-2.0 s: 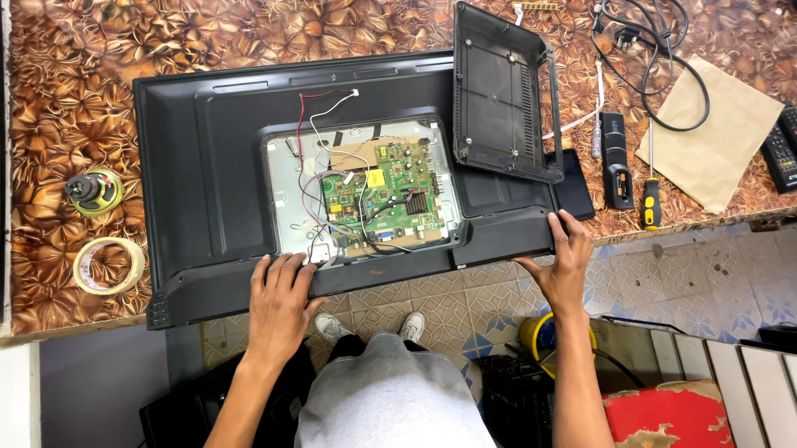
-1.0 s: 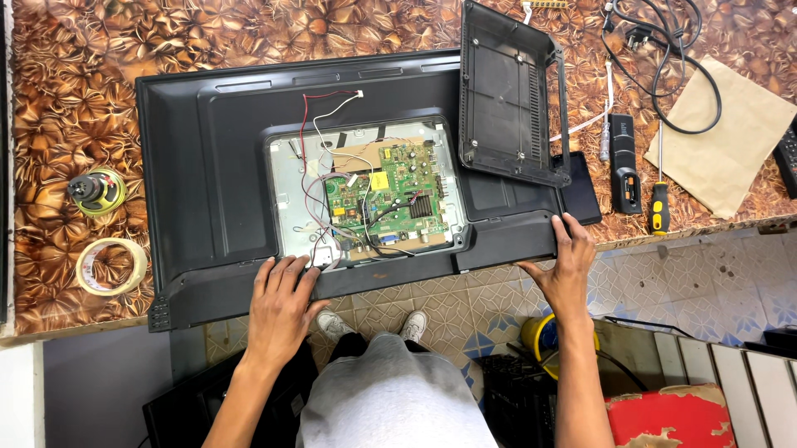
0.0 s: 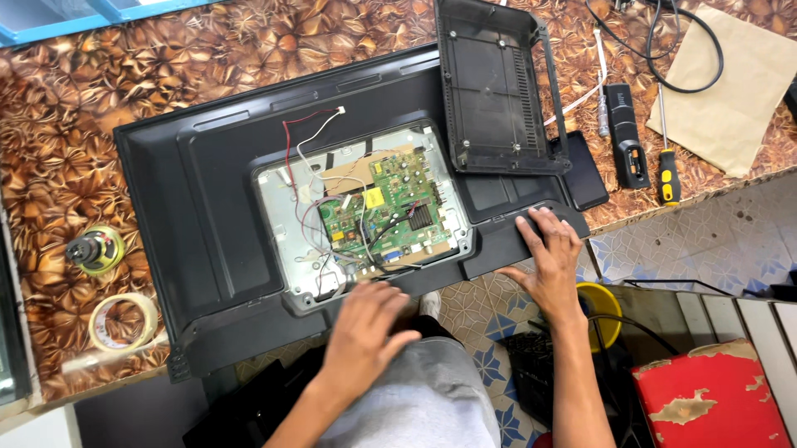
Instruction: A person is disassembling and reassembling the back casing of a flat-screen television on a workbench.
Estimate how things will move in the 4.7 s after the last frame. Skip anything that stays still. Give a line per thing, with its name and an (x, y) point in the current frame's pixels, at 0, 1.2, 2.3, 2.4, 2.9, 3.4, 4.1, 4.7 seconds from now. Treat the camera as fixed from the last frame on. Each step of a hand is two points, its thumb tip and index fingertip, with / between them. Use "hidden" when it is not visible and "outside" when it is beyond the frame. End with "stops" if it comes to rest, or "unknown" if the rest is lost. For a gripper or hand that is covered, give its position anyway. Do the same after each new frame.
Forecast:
black flat-screen television: (342, 199) (351, 183) (376, 198) (378, 199) (380, 201) (376, 203) (372, 198) (376, 193)
long black speaker cover strip: (389, 286) (397, 273) (407, 285) (409, 286) (410, 289) (405, 289) stops
left hand: (422, 337)/(405, 298) (495, 282)/(491, 213) (489, 273)/(504, 223) (490, 270)/(504, 226) (491, 266)/(508, 234) (492, 271)/(505, 233) (486, 273)/(508, 227) (487, 281)/(495, 234)
right hand: (495, 270)/(518, 220) (523, 246)/(526, 205) (548, 244)/(572, 203) (548, 245)/(575, 205) (541, 251)/(575, 210) (541, 252)/(574, 212) (542, 252)/(574, 210) (520, 264)/(535, 220)

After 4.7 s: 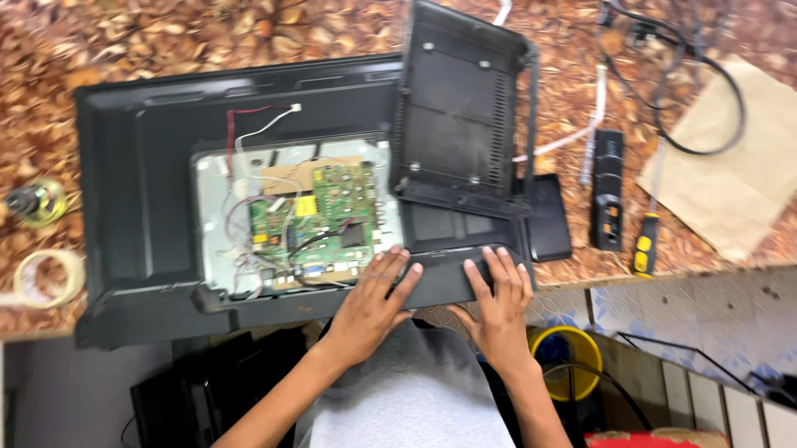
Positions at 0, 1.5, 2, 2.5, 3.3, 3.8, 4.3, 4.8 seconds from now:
black flat-screen television: (305, 199) (264, 167) (268, 166) (266, 167) (274, 190) stops
long black speaker cover strip: (309, 307) (251, 273) (249, 267) (250, 264) (294, 299) (297, 299) (300, 296) (300, 292)
left hand: (411, 314)/(420, 268) (120, 310)/(140, 288) (120, 304)/(143, 279) (116, 303)/(139, 279) (177, 320)/(188, 272) (177, 318)/(187, 271) (181, 325)/(190, 271) (196, 325)/(194, 266)

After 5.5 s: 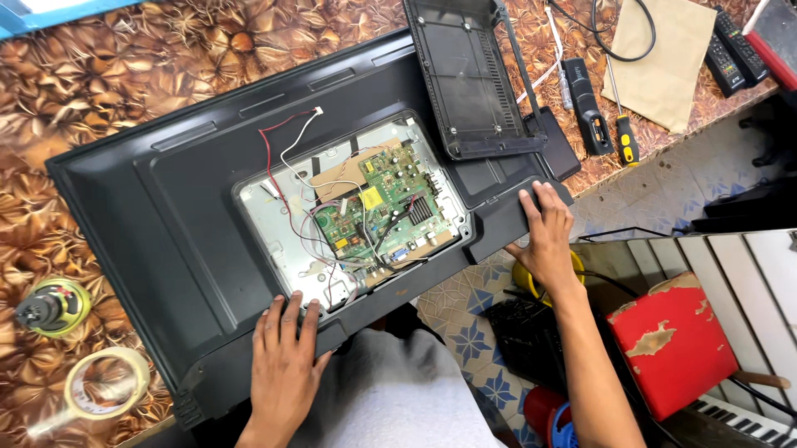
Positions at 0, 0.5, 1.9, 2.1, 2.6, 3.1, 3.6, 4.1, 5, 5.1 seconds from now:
black flat-screen television: (318, 214) (331, 213) (337, 207) (338, 206) (339, 210) (337, 219) (346, 220) (348, 218) (339, 208) (341, 207)
long black speaker cover strip: (389, 296) (395, 294) (398, 294) (398, 291) (401, 295) (391, 304) (385, 309) (380, 309) stops
left hand: (328, 353)/(316, 304) (499, 297)/(490, 259) (499, 254)/(487, 210) (499, 252)/(487, 210) (500, 253)/(490, 209) (480, 269)/(494, 217) (522, 288)/(522, 272) (452, 292)/(454, 288) (404, 307)/(400, 304) (399, 309)/(398, 305)
right hand: (506, 246)/(522, 195) (509, 247)/(528, 192) (545, 225)/(556, 181) (545, 225)/(557, 181) (545, 224)/(558, 180) (535, 240)/(554, 196) (534, 245)/(553, 200) (536, 244)/(558, 204) stops

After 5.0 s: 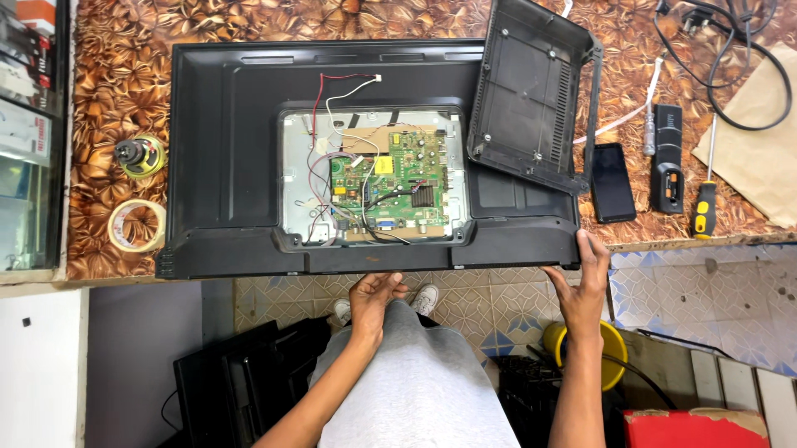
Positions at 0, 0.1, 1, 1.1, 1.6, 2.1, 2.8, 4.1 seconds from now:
black flat-screen television: (374, 159) (376, 159) (371, 160) (369, 159) (367, 164) (358, 158) (355, 155) (349, 157)
long black speaker cover strip: (371, 258) (372, 259) (371, 260) (368, 259) (371, 263) (367, 256) (366, 244) (374, 233)
left hand: (398, 275)/(397, 272) (393, 274)/(395, 272) (385, 276)/(385, 274) (385, 277)/(384, 274) (384, 280)/(384, 282) (424, 282)/(414, 277) (495, 290)/(487, 211) (497, 280)/(486, 216)
right hand: (544, 266)/(580, 232) (544, 266)/(580, 232) (535, 271)/(573, 223) (532, 273)/(568, 220) (518, 273)/(528, 222) (521, 271)/(524, 217) (520, 261)/(523, 217) (527, 240)/(519, 217)

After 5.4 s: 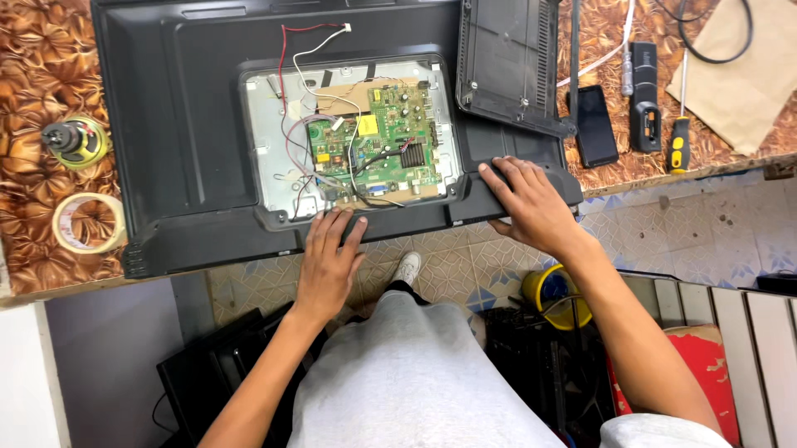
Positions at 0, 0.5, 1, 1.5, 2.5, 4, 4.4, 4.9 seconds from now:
black flat-screen television: (342, 124) (341, 133) (342, 139) (341, 138) (340, 139) (341, 134) (340, 133) (328, 136)
long black speaker cover strip: (371, 224) (364, 226) (364, 228) (363, 227) (361, 229) (359, 230) (359, 231) (348, 233)
left hand: (366, 251)/(363, 219) (357, 246)/(360, 223) (357, 249)/(360, 225) (351, 248)/(359, 225) (342, 252)/(361, 226) (279, 260)/(268, 222) (279, 258)/(271, 220) (278, 260)/(264, 215)
right hand: (496, 218)/(484, 167) (483, 236)/(479, 174) (473, 237)/(465, 194) (469, 237)/(464, 195) (413, 243)/(414, 197) (413, 240)/(413, 198) (410, 242)/(411, 197) (347, 250)/(338, 221)

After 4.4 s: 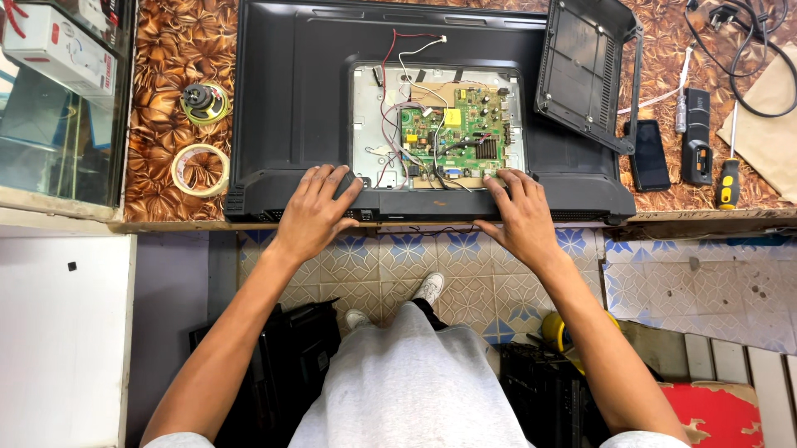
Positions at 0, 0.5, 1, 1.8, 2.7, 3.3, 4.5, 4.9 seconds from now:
black flat-screen television: (431, 113) (421, 114) (419, 117) (418, 117) (405, 130) stops
long black speaker cover strip: (432, 204) (422, 205) (421, 207) (421, 205) (416, 216) stops
left hand: (355, 222)/(359, 182) (351, 225)/(352, 178) (352, 224)/(354, 184) (354, 224)/(354, 200) (291, 227)/(267, 179) (288, 228)/(268, 183) stops
right hand: (474, 222)/(485, 177) (417, 222)/(418, 190) (415, 221)/(427, 198) (415, 222)/(427, 202) (337, 234)/(346, 197) (336, 229)/(314, 181) (325, 231)/(306, 177) (326, 229)/(304, 174)

